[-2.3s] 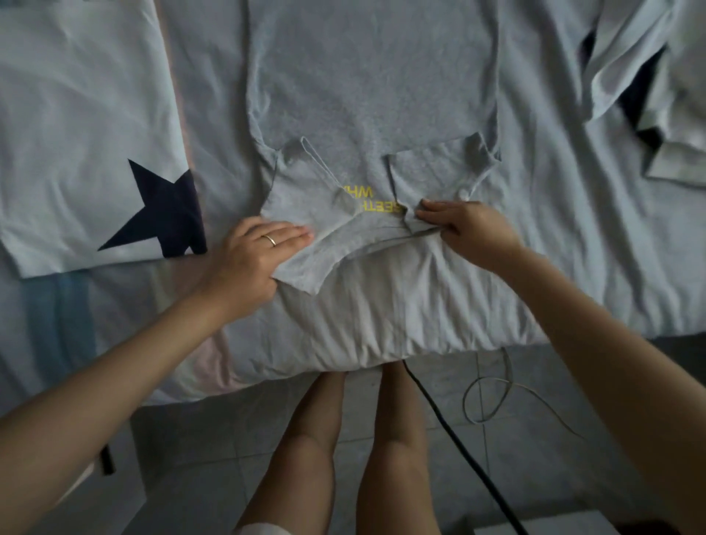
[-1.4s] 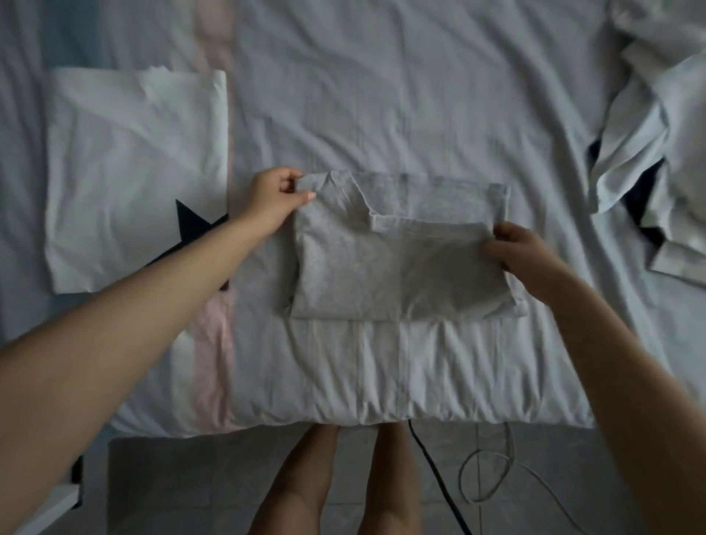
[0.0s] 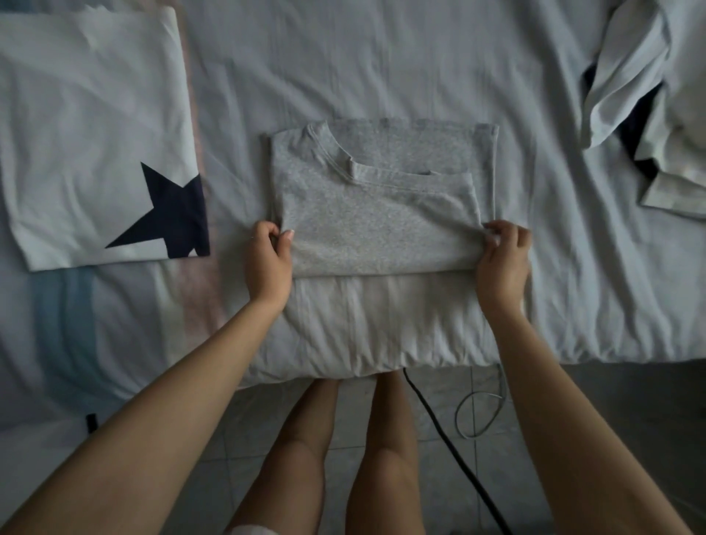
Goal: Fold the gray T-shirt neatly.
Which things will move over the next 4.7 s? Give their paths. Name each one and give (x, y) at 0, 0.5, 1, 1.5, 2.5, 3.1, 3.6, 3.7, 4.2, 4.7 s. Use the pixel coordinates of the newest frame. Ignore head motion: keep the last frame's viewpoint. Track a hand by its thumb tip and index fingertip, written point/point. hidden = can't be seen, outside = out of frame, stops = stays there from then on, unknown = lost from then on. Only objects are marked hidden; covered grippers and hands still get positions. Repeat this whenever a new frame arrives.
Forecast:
gray T-shirt: (384, 201) (384, 201) (382, 198) (347, 183) (305, 203) (314, 192) (315, 192) (315, 192) (315, 192) (326, 192)
left hand: (286, 227)/(278, 234) (332, 203)/(330, 154) (323, 239)/(316, 197) (320, 227)/(334, 230) (274, 266)/(267, 270) (314, 252)/(296, 229) (325, 242)/(282, 201) (315, 222)/(291, 184) (285, 178)/(265, 136) (305, 246)/(262, 218)
right hand: (494, 239)/(493, 227) (401, 228)/(408, 187) (480, 229)/(506, 219) (365, 226)/(376, 154) (268, 128)/(273, 129) (273, 211)/(264, 201) (300, 112)/(292, 66) (301, 158)/(283, 117) (340, 210)/(363, 162) (368, 245)/(387, 221)

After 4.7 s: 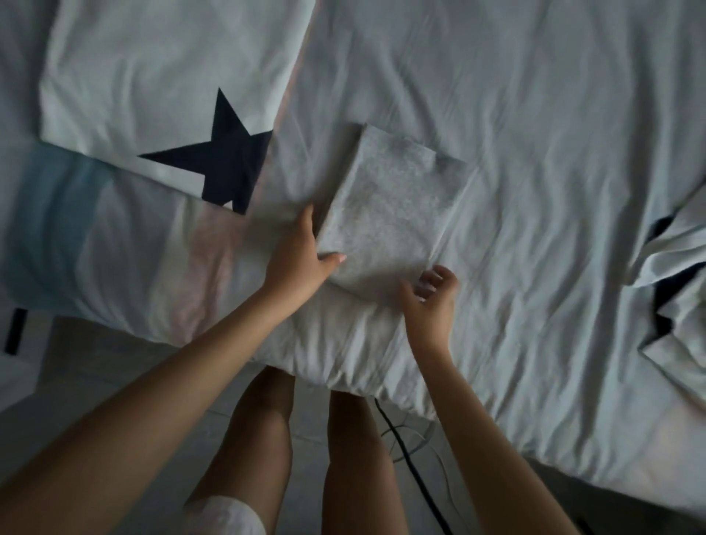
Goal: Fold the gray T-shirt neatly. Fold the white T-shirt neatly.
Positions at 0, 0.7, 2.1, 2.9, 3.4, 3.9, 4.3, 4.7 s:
gray T-shirt: (394, 215) (181, 1) (214, 79) (219, 109) stops
white T-shirt with pink lettering: (680, 259) (680, 259) (680, 259) (680, 259) outside outside (569, 257) outside
left hand: (344, 252)/(313, 203) (101, 44)/(84, 61) (227, 183)/(162, 111) (476, 332)/(453, 220) (481, 334)/(453, 219) (486, 332)/(461, 216) (452, 290)/(453, 242) unknown
right hand: (404, 280)/(431, 266) (228, 103)/(225, 98) (231, 169)/(196, 84) (573, 330)/(622, 287) (686, 254)/(692, 246) outside/(701, 300) (412, 428)/(419, 409) unknown

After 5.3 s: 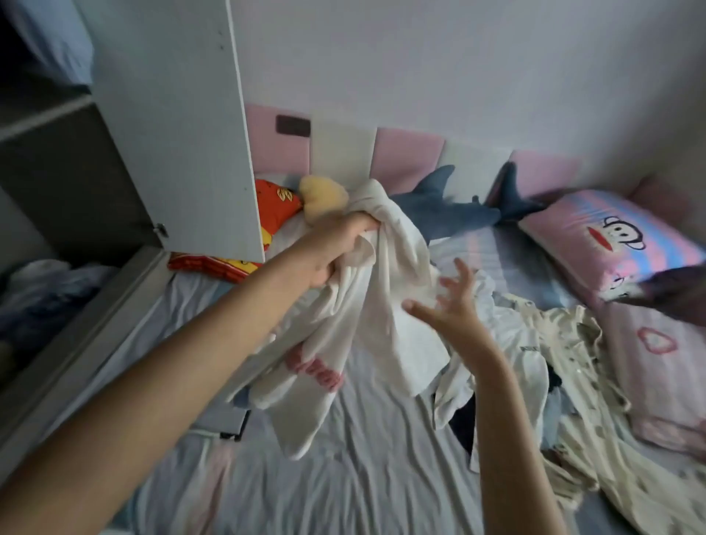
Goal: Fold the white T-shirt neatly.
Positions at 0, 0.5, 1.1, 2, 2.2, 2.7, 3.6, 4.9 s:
white T-shirt with pink lettering: (353, 314) (369, 315) (377, 334) (342, 344) (359, 367) (403, 360) (380, 400) (356, 353)
left hand: (384, 222)/(388, 234) (404, 221)/(344, 158) (366, 246)/(371, 228) (365, 253)/(352, 247) (319, 310)/(346, 286) (367, 360)/(377, 306) (333, 364)/(304, 348) (291, 224)/(287, 221)
right hand: (392, 308)/(447, 263) (394, 285)/(388, 294) (351, 257)/(377, 194) (403, 201)/(413, 234) (397, 220)/(400, 234) (435, 176)/(426, 170) (505, 241)/(497, 230) (508, 302)/(514, 309)

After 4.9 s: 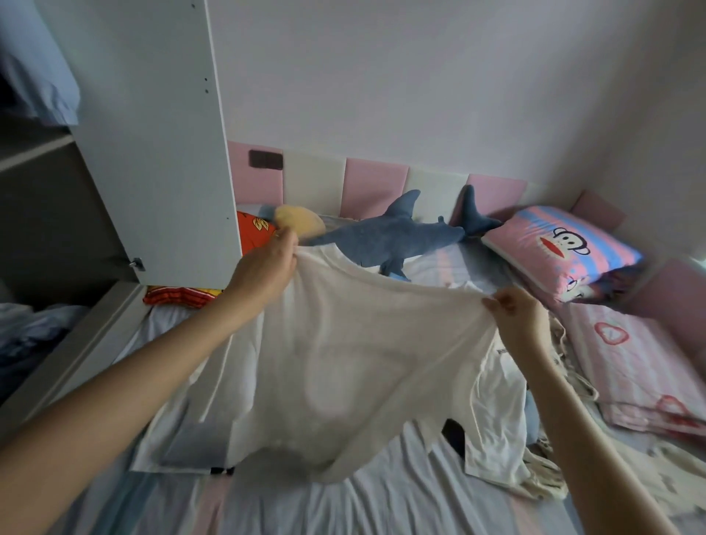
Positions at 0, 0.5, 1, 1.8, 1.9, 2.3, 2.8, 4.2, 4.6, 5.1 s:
white T-shirt with pink lettering: (359, 359) (357, 347) (366, 333) (372, 414) (360, 408) (365, 229) (384, 236) (341, 442) (338, 448) (338, 448)
left hand: (292, 244)/(289, 242) (282, 250)/(277, 246) (285, 226)/(270, 224) (290, 357)/(295, 346) (293, 322)/(290, 315) (284, 75)/(285, 80) (283, 165)/(287, 163) (250, 530)/(252, 529) (332, 412)/(334, 390) (333, 351)/(328, 332)
right hand: (485, 300)/(491, 305) (475, 300)/(477, 303) (494, 281)/(493, 300) (485, 399)/(504, 390) (487, 358)/(500, 359) (513, 148)/(524, 136) (495, 216)/(494, 206) (415, 519)/(416, 525) (342, 411)/(346, 394) (377, 342)/(387, 332)

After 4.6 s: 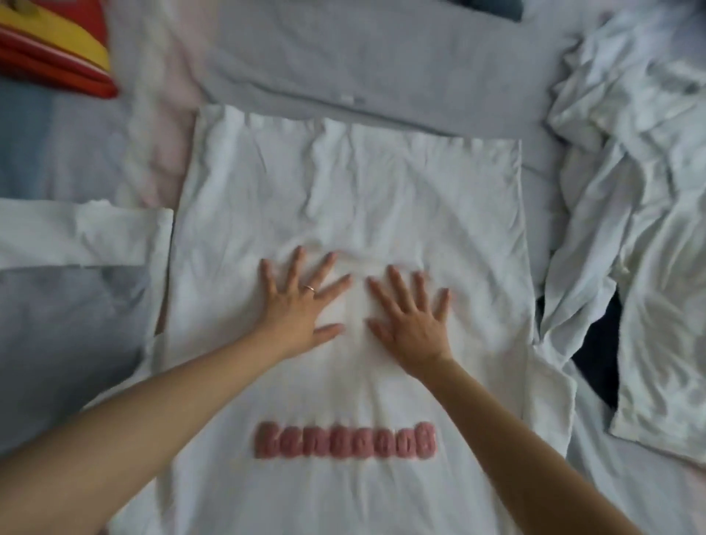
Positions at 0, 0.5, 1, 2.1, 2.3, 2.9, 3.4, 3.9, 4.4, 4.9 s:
white T-shirt with pink lettering: (353, 320) (353, 320) (347, 308) (341, 261) (338, 266) (343, 256) (345, 264) (344, 262) (347, 268) (337, 298)
left hand: (344, 327)/(348, 274) (343, 182)/(329, 136) (338, 181)/(330, 141) (235, 133)/(219, 97) (214, 120)/(207, 124) (187, 123)/(200, 103) (234, 154)/(246, 164) (232, 130)/(245, 138) (219, 116)/(236, 96) (199, 129)/(196, 102)
right hand: (368, 323)/(374, 281) (444, 161)/(467, 136) (520, 152)/(527, 147) (362, 171)/(385, 143) (361, 169)/(384, 143) (362, 170)/(383, 141) (363, 167)/(384, 142) (362, 168)/(383, 142) (361, 169)/(379, 139) (360, 169)/(378, 138)

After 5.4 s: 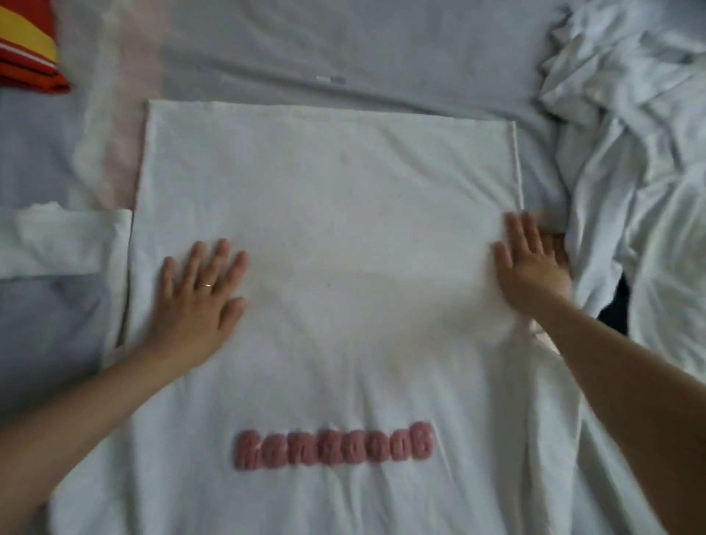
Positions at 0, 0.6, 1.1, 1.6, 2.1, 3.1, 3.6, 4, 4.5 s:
white T-shirt with pink lettering: (331, 314) (331, 314) (314, 320) (318, 332) (316, 337) (323, 354) (331, 364) (336, 381) (336, 381)
left hand: (239, 301)/(239, 258) outside outside (545, 455)/(545, 436) (492, 463)/(492, 460) (407, 466)/(401, 470) (412, 481)/(408, 439) (467, 527)/(418, 416) (472, 532)/(424, 414)
right hand: (498, 246)/(511, 218) (571, 510)/(617, 478) (570, 439)/(589, 453) (677, 453)/(638, 455) (598, 429)/(566, 384) (493, 366)/(487, 371) (513, 356)/(507, 325) (478, 375)/(478, 326) outside

